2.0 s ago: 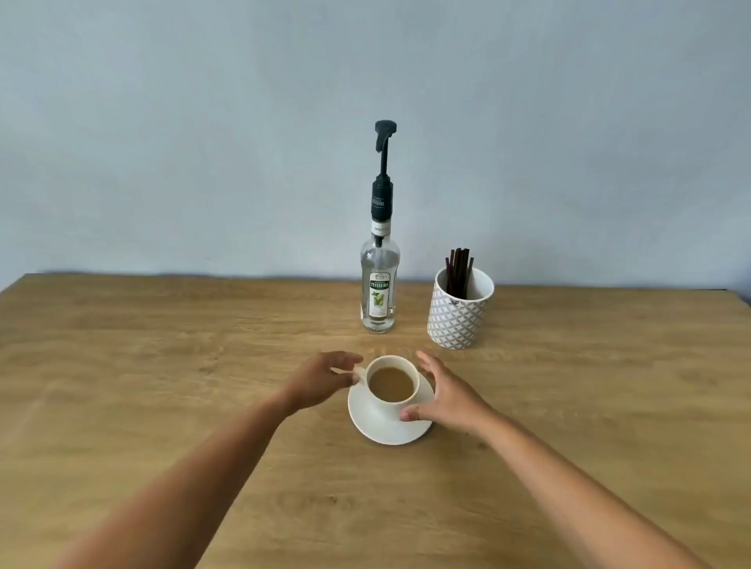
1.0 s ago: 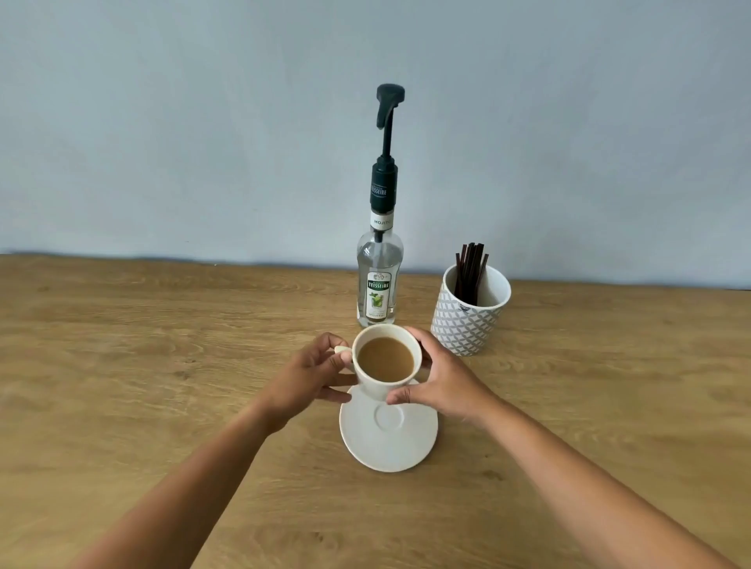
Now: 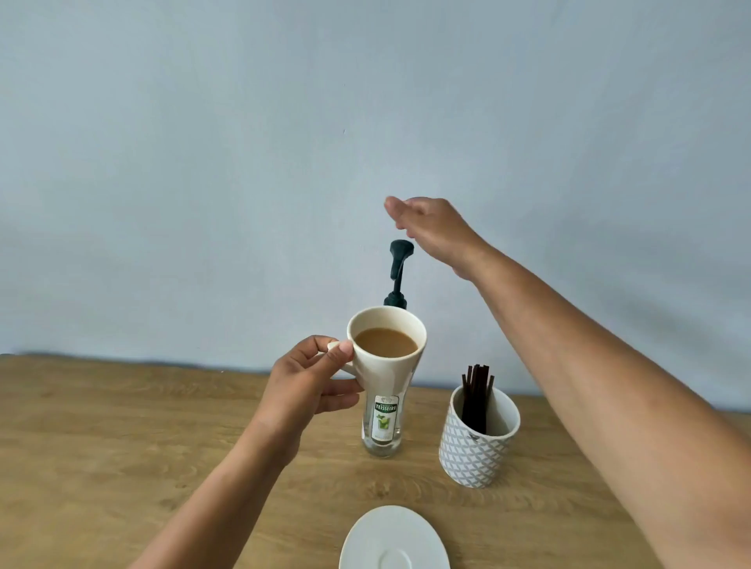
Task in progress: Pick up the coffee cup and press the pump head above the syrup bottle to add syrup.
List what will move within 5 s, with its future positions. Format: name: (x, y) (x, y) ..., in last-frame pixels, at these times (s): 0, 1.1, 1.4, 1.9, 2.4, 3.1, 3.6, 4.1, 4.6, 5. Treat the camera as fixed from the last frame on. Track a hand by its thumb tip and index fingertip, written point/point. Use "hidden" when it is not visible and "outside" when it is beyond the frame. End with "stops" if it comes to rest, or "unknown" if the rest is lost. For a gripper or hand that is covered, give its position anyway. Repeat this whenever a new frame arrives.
white coffee cup: (386, 351) (380, 316) stops
dark green syrup pump head: (401, 250) (397, 269) stops
left hand: (351, 347)/(347, 354) (341, 301)/(342, 314) (344, 302)/(341, 314) stops
right hand: (388, 201)/(404, 230) (355, 243)/(359, 249) (348, 235)/(358, 245) (355, 244)/(358, 256) (353, 243)/(359, 254) (350, 245)/(359, 252) (354, 249)/(361, 255) (357, 250)/(361, 255) (348, 245)/(358, 250) (357, 252)/(362, 256)

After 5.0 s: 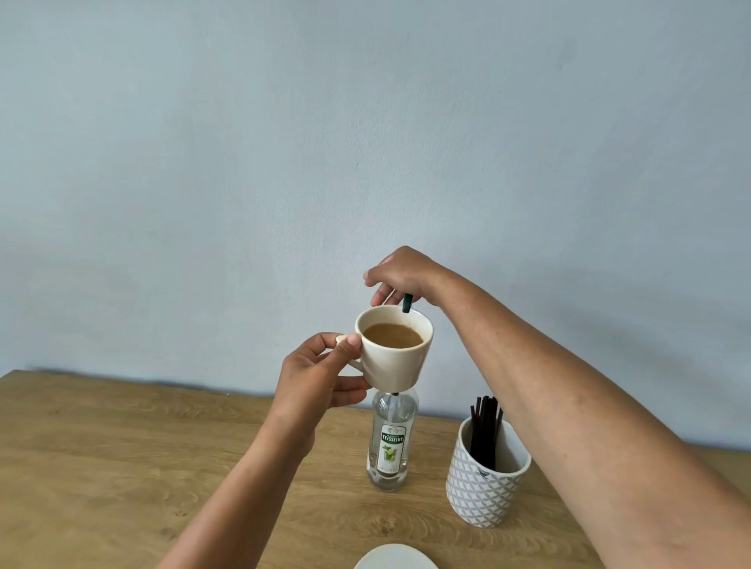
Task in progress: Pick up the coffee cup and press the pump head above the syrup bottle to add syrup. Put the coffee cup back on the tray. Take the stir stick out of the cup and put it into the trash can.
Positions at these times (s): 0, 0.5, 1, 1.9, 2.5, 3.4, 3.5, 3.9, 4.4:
white coffee cup: (393, 348) (394, 349) (396, 354) (391, 450) (400, 565) outside stops
dark green syrup pump head: (407, 298) (409, 297) (409, 292) (411, 280) stops
left hand: (359, 334)/(357, 346) (358, 335)/(357, 347) (360, 340)/(359, 351) (355, 442)/(351, 454) (364, 562)/outside outside outside outside outside
right hand: (368, 281)/(373, 285) (366, 279)/(373, 282) (364, 257)/(372, 274) (446, 428)/(419, 424) (437, 546)/(419, 533) outside/(427, 563) outside/(426, 566) (476, 520)/(464, 503) (505, 423)/(509, 410)

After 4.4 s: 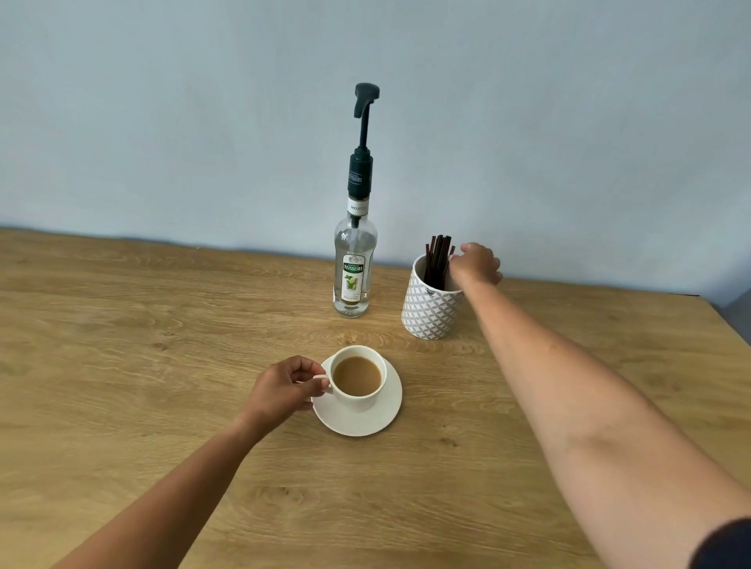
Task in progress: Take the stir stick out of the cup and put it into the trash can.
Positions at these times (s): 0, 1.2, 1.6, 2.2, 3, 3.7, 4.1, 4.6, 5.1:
dark brown stir stick: hidden (402, 311) (368, 354) (386, 359) (360, 364) (380, 351) (361, 357) (362, 369) (370, 367)
right hand: (455, 257)/(460, 249) (432, 276)/(426, 276) (378, 340)/(376, 334) (382, 362)/(374, 362) (354, 362)/(348, 364) (376, 349)/(369, 349) (356, 352)/(349, 354) (355, 366)/(350, 369) (367, 365)/(356, 369)

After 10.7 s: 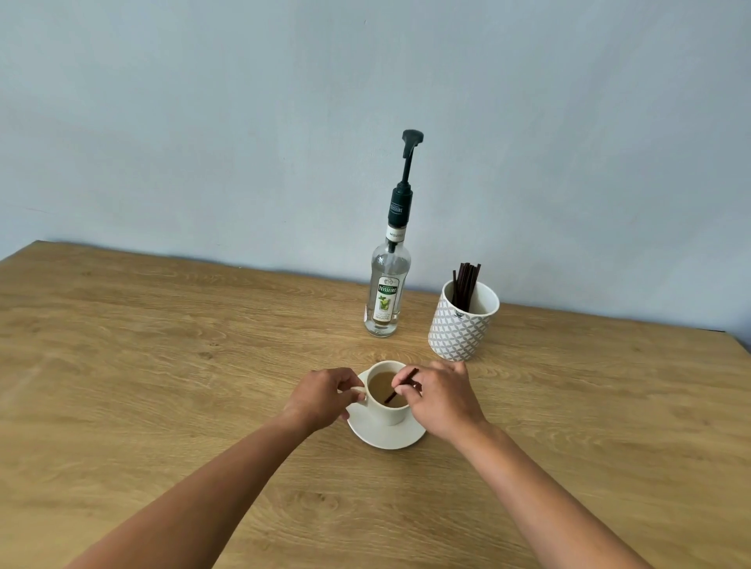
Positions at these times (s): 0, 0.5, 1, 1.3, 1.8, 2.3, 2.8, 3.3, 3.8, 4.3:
dark brown stir stick: (401, 386) (405, 383) (404, 381) (411, 373) (411, 376) (410, 376) (407, 375) (403, 377) stops
right hand: (396, 381)/(393, 382) (400, 376)/(396, 379) (400, 373)/(396, 376) (408, 368)/(403, 370) (408, 371)/(402, 372) (407, 370)/(402, 372) (406, 370)/(399, 371) (401, 373)/(394, 371) (398, 372)/(390, 372) (399, 374)/(390, 377)

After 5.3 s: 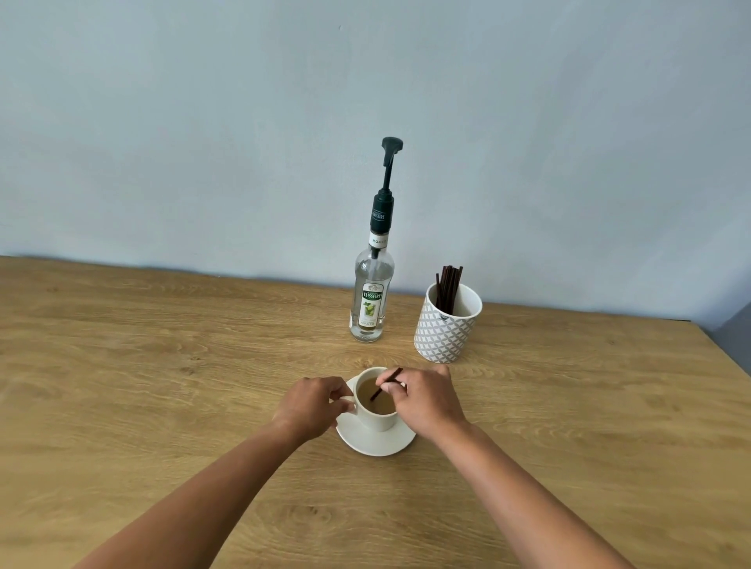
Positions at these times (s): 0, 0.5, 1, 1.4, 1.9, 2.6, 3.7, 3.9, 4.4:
dark brown stir stick: (386, 384) (385, 383) (389, 386) (395, 386) (393, 387) (390, 381) (405, 392) (425, 390) (431, 400)
left hand: (351, 408)/(349, 406) (351, 406)/(349, 405) (349, 405)/(348, 403) (349, 404)/(348, 403) (348, 404)/(347, 402) (350, 404)/(349, 401) (327, 427)/(320, 396) (325, 429)/(319, 396) (324, 433)/(319, 401)
right hand: (384, 378)/(376, 381) (381, 377)/(375, 380) (388, 379)/(381, 381) (394, 380)/(386, 383) (391, 380)/(384, 383) (387, 376)/(380, 377) (406, 388)/(398, 384) (427, 392)/(420, 385) (432, 403)/(423, 396)

